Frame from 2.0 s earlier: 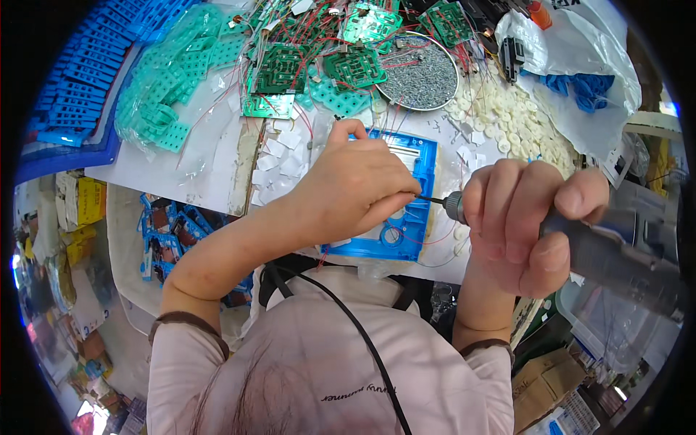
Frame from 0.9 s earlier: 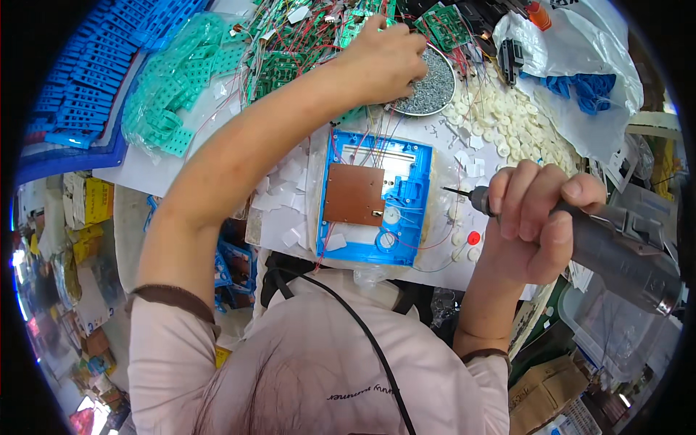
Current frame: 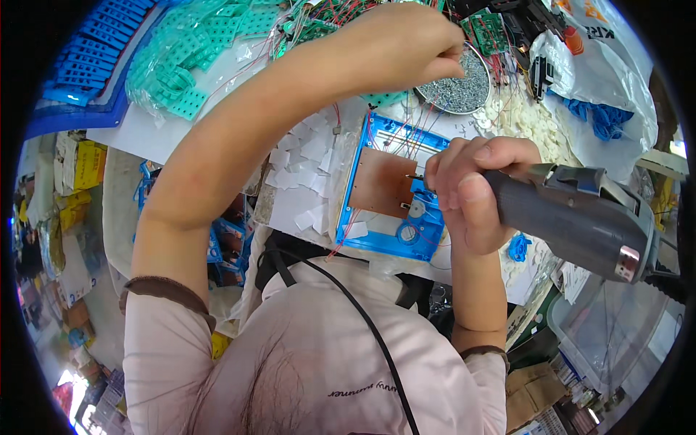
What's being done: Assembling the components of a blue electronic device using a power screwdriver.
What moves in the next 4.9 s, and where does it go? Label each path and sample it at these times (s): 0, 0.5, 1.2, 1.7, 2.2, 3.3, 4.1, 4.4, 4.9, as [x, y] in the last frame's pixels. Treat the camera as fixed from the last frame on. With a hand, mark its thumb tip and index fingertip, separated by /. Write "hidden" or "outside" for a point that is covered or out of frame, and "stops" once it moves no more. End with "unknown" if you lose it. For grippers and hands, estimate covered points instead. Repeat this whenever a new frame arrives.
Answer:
grey power screwdriver: [555, 215] [533, 213] [541, 303] [507, 270] [496, 282] [496, 260] [552, 181] [611, 207] [611, 207]
left hand: [453, 75]/[440, 64] [368, 235]/[362, 226] [374, 242]/[368, 232] [337, 202]/[341, 197] [347, 223]/[355, 220] [371, 215]/[361, 183] [357, 247]/[360, 224] [360, 237]/[363, 231] [371, 200]/[374, 189]
right hand: [468, 184]/[486, 148] [416, 171]/[448, 166] [471, 337]/[499, 269] [391, 242]/[426, 215] [385, 249]/[415, 212] [405, 253]/[437, 192] [495, 181]/[499, 70] [588, 220]/[639, 198] [397, 211]/[390, 198]

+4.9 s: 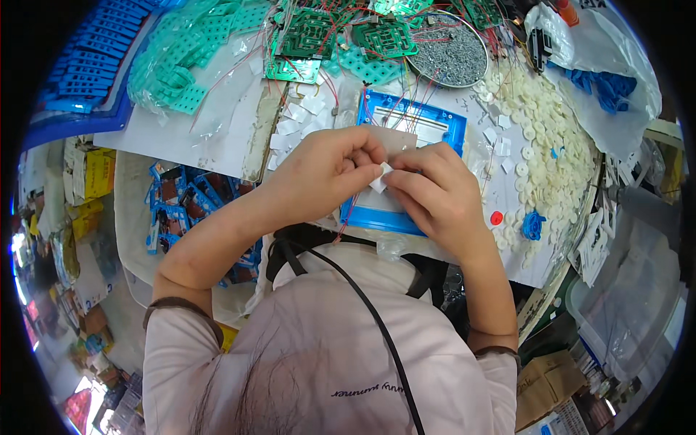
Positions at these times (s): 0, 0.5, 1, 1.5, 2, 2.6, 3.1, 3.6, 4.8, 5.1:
small white-backed tape piece: [381, 177] [381, 181] [374, 178] [374, 176] [376, 176] [387, 193] [377, 192] hidden [366, 196] [366, 193]
red wire with metal contact: [345, 223] [345, 223] [345, 223] [345, 223] [345, 223] [345, 223] [345, 223] hidden [345, 209] [339, 185]
left hand: [374, 177]/[376, 167] [365, 189]/[366, 181] [363, 183]/[365, 176] [360, 182]/[362, 177] [360, 185]/[360, 179] [371, 194]/[376, 190] [372, 189]/[378, 187] [361, 208]/[364, 201] [335, 233]/[324, 232] [332, 188]/[327, 194]
right hand: [401, 188]/[392, 173] [393, 180]/[397, 173] [388, 184]/[393, 176] [387, 182]/[393, 176] [390, 182]/[394, 174] [392, 202]/[394, 190] [393, 214]/[385, 199] [395, 213]/[386, 196] [396, 238]/[374, 197] [389, 235]/[364, 193]

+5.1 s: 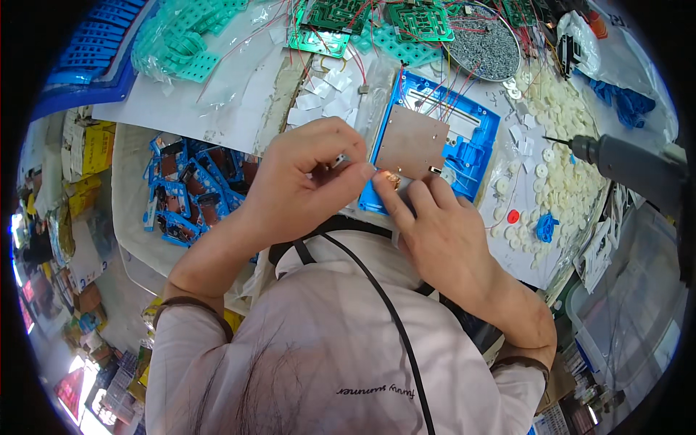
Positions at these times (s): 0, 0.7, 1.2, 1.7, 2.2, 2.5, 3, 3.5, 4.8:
red wire with metal contact: [368, 169] [420, 200] [435, 218] [419, 205] [441, 224] [441, 223] [430, 215] [417, 205] [417, 205]
left hand: [358, 171]/[352, 178] [416, 212]/[402, 206] [402, 233]/[411, 219] [387, 224]/[397, 219] [409, 239]/[437, 229] [414, 239]/[430, 226] [414, 227]/[433, 220] [439, 99]/[436, 82] [448, 123]/[450, 115]
right hand: [409, 226]/[387, 179] [439, 226]/[441, 189] [451, 236]/[456, 226] [446, 234]/[450, 227] [451, 234]/[450, 226] [451, 228]/[450, 227] [434, 108]/[454, 117] [449, 105]/[458, 113] [479, 143]/[485, 132]

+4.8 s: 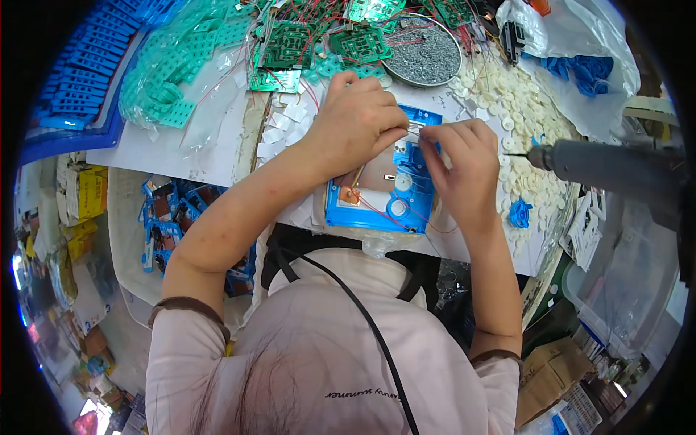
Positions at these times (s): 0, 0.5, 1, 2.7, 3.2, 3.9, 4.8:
left hand: [399, 133]/[400, 125] [395, 128]/[398, 121] [397, 146]/[394, 142] [398, 132]/[401, 130] [393, 129]/[397, 128] [387, 151]/[389, 145] [291, 134]/[310, 126]
right hand: [429, 145]/[431, 134] [404, 164]/[407, 161] [412, 177]/[414, 173] [416, 160]/[413, 146] [422, 170]/[404, 151] [408, 171]/[404, 144] [414, 186]/[404, 161]

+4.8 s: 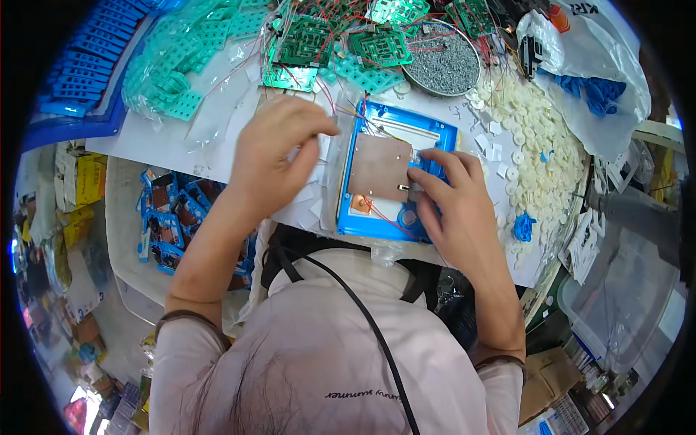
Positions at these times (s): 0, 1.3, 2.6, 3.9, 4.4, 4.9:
black plastic module: hidden [537, 51] [440, 226] [395, 171] stops
left hand: [306, 135]/[327, 129] [364, 198]/[366, 186] [374, 127]/[371, 118] [375, 134]/[376, 125] [379, 141]/[376, 134] [379, 154]/[381, 144]
right hand: [426, 197]/[418, 171] [480, 60]/[491, 34] [459, 246]/[449, 238] [429, 194]/[430, 142] [408, 177]/[415, 128] [406, 180]/[409, 126]

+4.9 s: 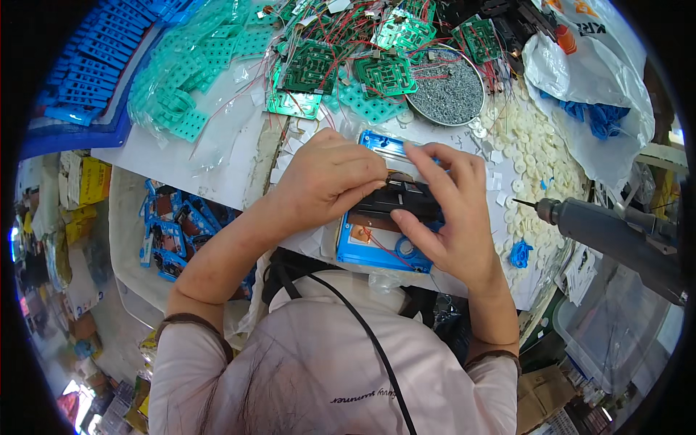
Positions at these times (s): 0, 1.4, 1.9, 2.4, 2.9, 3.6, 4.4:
grey power screwdriver: [622, 240] [622, 240] [622, 240] [622, 240] [622, 240] [622, 240] [584, 307]
black plastic module: [396, 199] [398, 209] [400, 213] [391, 212] [394, 210] [391, 203] [391, 203]
left hand: [379, 187]/[381, 178] [382, 186]/[387, 178] [369, 210]/[374, 195] [387, 187]/[378, 180] [387, 182]/[379, 175] [459, 106]/[451, 101] [405, 227]/[416, 220]
right hand: [404, 213]/[410, 161] [417, 230]/[422, 189] [415, 229]/[404, 194] [418, 229]/[400, 195] [413, 227]/[411, 181] [631, 291]/[662, 235] [527, 343]/[562, 277]

